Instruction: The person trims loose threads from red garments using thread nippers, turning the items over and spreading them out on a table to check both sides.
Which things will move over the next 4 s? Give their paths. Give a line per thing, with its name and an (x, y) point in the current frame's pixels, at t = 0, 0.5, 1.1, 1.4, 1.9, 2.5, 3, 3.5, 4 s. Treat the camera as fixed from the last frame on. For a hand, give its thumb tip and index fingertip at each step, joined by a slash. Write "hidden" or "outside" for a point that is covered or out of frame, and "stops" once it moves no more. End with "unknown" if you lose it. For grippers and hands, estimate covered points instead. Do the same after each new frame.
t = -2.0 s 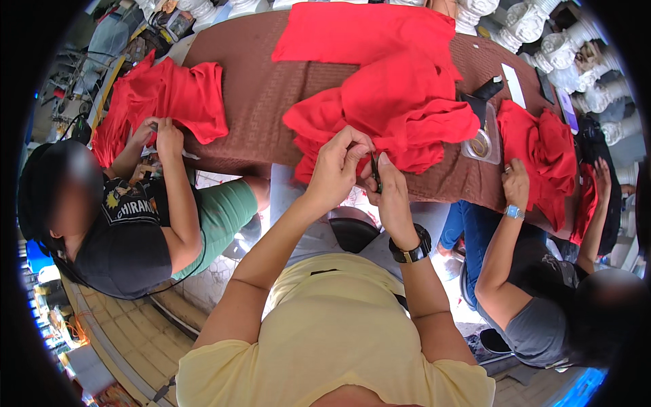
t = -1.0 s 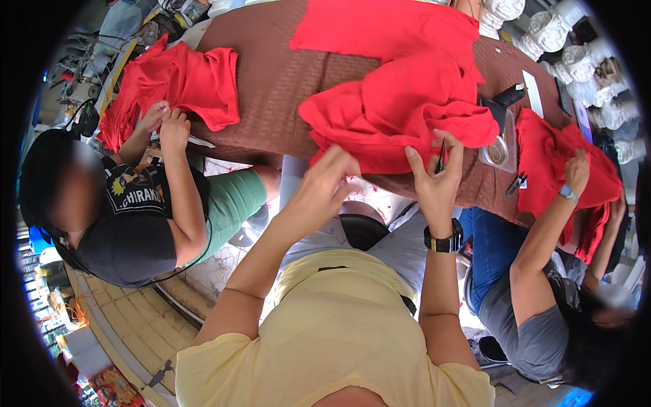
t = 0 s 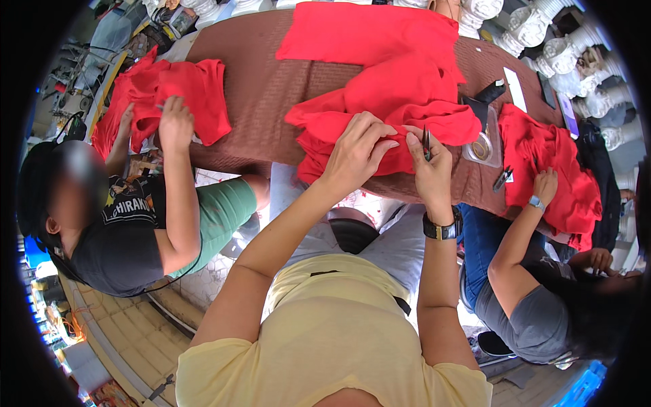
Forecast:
black thread nippers: (426, 146) (436, 158) (413, 171) (401, 178) (413, 169) (427, 159) (419, 150) (417, 155) (381, 174)
left hand: (390, 143)/(389, 134) (392, 151)/(389, 148) (392, 152)/(389, 151) (390, 158)/(388, 157) (371, 191)/(373, 185) (377, 135)/(380, 130) (383, 145)/(382, 132) (377, 139)/(375, 139) (375, 146)/(376, 146)
right hand: (408, 136)/(406, 130) (411, 145)/(416, 134) (420, 154)/(412, 162) (410, 156)/(393, 181) (412, 155)/(411, 169) (408, 145)/(412, 139) (404, 140)/(400, 144) (409, 141)/(406, 140) (390, 154)/(371, 174)

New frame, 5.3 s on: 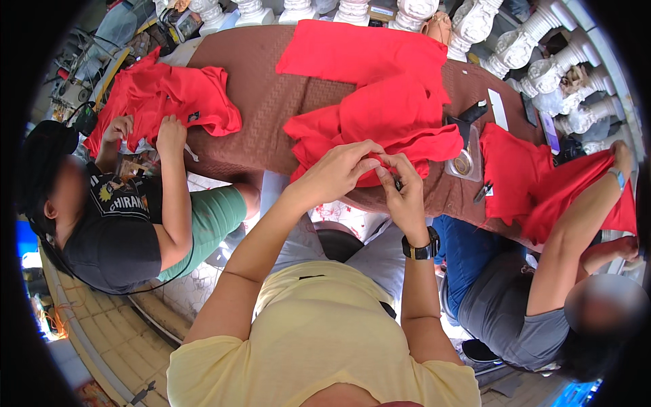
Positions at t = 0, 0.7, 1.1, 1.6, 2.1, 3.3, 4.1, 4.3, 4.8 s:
red garment with white label: (376, 127) (378, 123) (376, 121) (360, 120) (367, 127) (365, 119) stops
black thread nippers: (397, 181) (395, 159) (397, 160) (388, 142) (409, 128) (381, 144) (371, 151) (374, 153) (377, 158)
left hand: (378, 164)/(380, 153) (362, 156)/(368, 143) (360, 151)/(362, 141) (323, 83)/(318, 70) (359, 131)/(364, 104) (350, 130)/(351, 119) (352, 146)/(351, 134) stops
right hand: (379, 170)/(380, 159) (375, 151)/(377, 151) (374, 157)/(380, 151) (368, 135)/(371, 125) (389, 124)/(390, 96) (368, 135)/(371, 129) (367, 149)/(367, 138) (360, 143)/(366, 141) (358, 146)/(362, 146)

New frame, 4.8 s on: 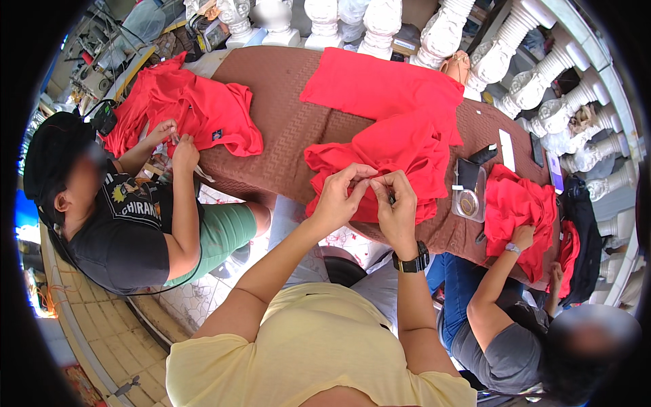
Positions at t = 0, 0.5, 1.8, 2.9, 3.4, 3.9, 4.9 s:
black thread nippers: (392, 196) (393, 198) (404, 190) (393, 200) (402, 197) (409, 188) (408, 197)
left hand: (366, 182)/(373, 173) (368, 183)/(374, 174) (370, 181)/(374, 174) (369, 175)/(368, 178) (371, 167)/(371, 170) (376, 170)/(376, 166) (377, 174)/(374, 175)
right hand: (375, 184)/(379, 184) (377, 185)/(381, 184) (391, 185)/(388, 170) (381, 188)/(382, 182) (387, 182)/(388, 178) (393, 180)/(392, 177) (400, 179)/(399, 175)

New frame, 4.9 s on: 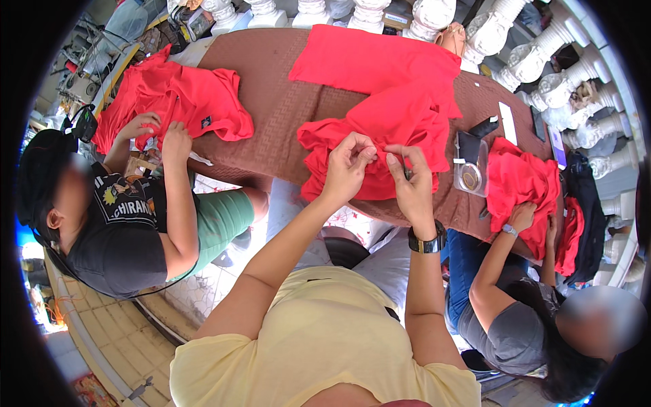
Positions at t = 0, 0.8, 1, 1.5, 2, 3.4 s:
red garment with white label: (378, 132) (378, 136) (380, 135) (383, 139) (372, 145) (368, 135)
black thread nippers: (408, 172) (377, 182) (377, 180) (414, 156) (417, 154) (451, 176)
left hand: (374, 149)/(371, 150) (372, 158)/(367, 161) (369, 169)/(366, 167) (378, 153)/(378, 141) (342, 110)/(340, 98) (382, 173)/(374, 159)
right hand: (399, 153)/(396, 149) (380, 159)/(369, 183) (379, 160)/(371, 182) (396, 151)/(399, 143) (405, 146)/(412, 139) (432, 166)/(430, 165)

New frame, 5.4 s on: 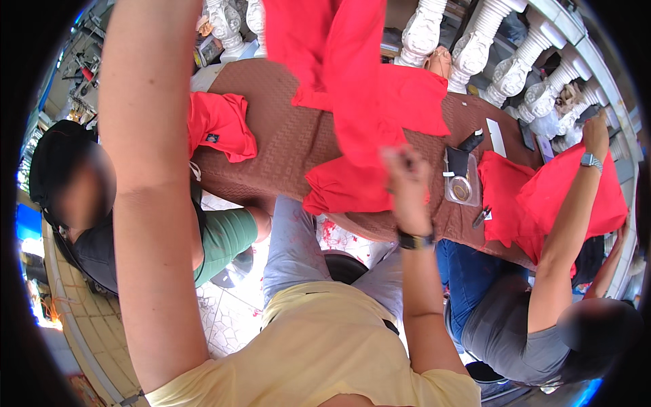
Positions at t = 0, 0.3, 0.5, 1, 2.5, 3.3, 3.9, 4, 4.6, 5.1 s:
red garment with white label: hidden (364, 120) (379, 138) (365, 150) (361, 164) (359, 155) (358, 162) stops
black thread nippers: (407, 161) (494, 173) (471, 168) (423, 178) (432, 216) (412, 206) (397, 231) stops
right hand: (387, 149)/(388, 155) (485, 155)/(473, 149) (460, 155)/(461, 162) (398, 170)/(405, 158) (427, 211)/(428, 196) (395, 203)/(399, 195) (380, 222)/(383, 221) (379, 219)/(383, 217) (377, 224)/(382, 220) (375, 223)/(379, 222)

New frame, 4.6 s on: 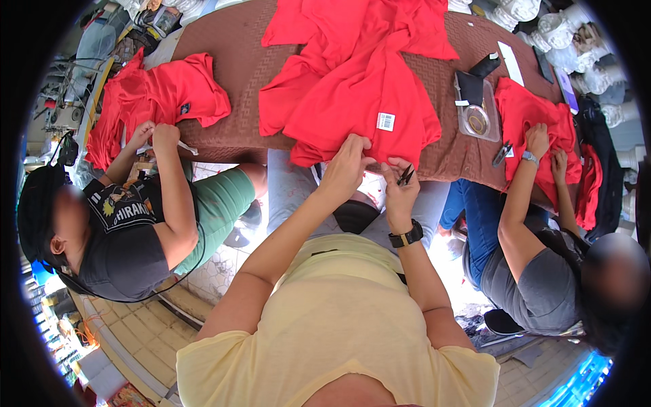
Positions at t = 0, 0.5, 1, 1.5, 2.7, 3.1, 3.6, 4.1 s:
red garment with white label: (352, 100) (352, 101) (352, 100) (352, 89) (351, 84) (351, 83) (352, 97) (353, 98)
black thread nippers: (406, 175) (402, 172) (399, 176) (408, 127) (383, 111) (380, 111) (403, 175) (405, 172)
left hand: (373, 158)/(370, 145) (368, 155)/(366, 150) (374, 155)/(373, 141) (375, 97)/(373, 98) (376, 100)/(375, 104) (375, 100)/(375, 104) (371, 165)/(369, 147) (372, 155)/(369, 147)
right hand: (383, 166)/(390, 161) (381, 165)/(386, 163) (381, 171)/(386, 170) (401, 120)/(385, 122) (386, 96)/(380, 117) (386, 94)/(382, 117) (386, 164)/(387, 173) (385, 162)/(392, 174)

